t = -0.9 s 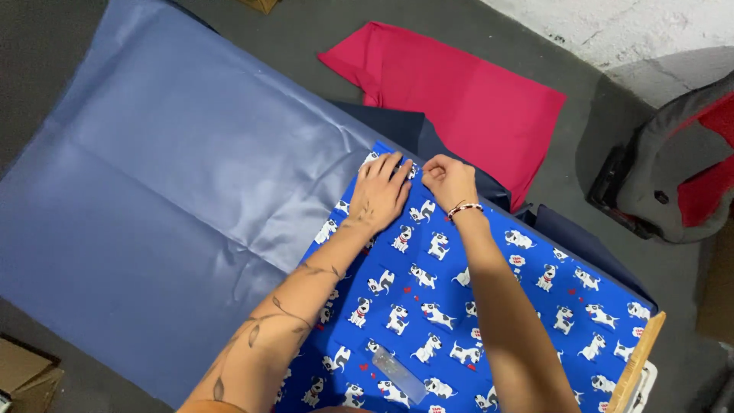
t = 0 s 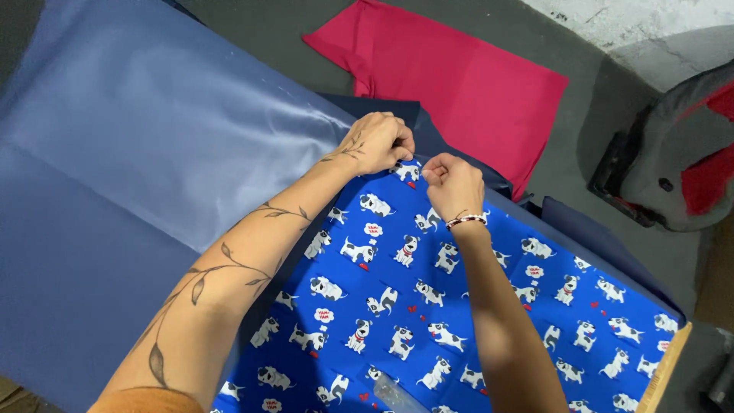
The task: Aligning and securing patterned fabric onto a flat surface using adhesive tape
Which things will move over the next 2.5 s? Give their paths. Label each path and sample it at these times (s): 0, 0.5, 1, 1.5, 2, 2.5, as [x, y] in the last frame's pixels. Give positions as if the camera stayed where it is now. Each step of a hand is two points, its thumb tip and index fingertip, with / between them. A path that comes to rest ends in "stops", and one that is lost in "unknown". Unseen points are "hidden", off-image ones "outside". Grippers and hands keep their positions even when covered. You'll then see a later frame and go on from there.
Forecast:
blue dog-print fabric: [442, 315] [435, 313] [429, 316] [421, 340] stops
left hand: [409, 155]/[403, 156] [409, 161]/[413, 155] [383, 161]/[401, 128] [464, 262]/[468, 209] [501, 291]/[499, 228] [582, 332]/[593, 279]
right hand: [429, 175]/[426, 173] [429, 173]/[427, 169] [488, 230]/[498, 229] outside/[513, 404] outside outside

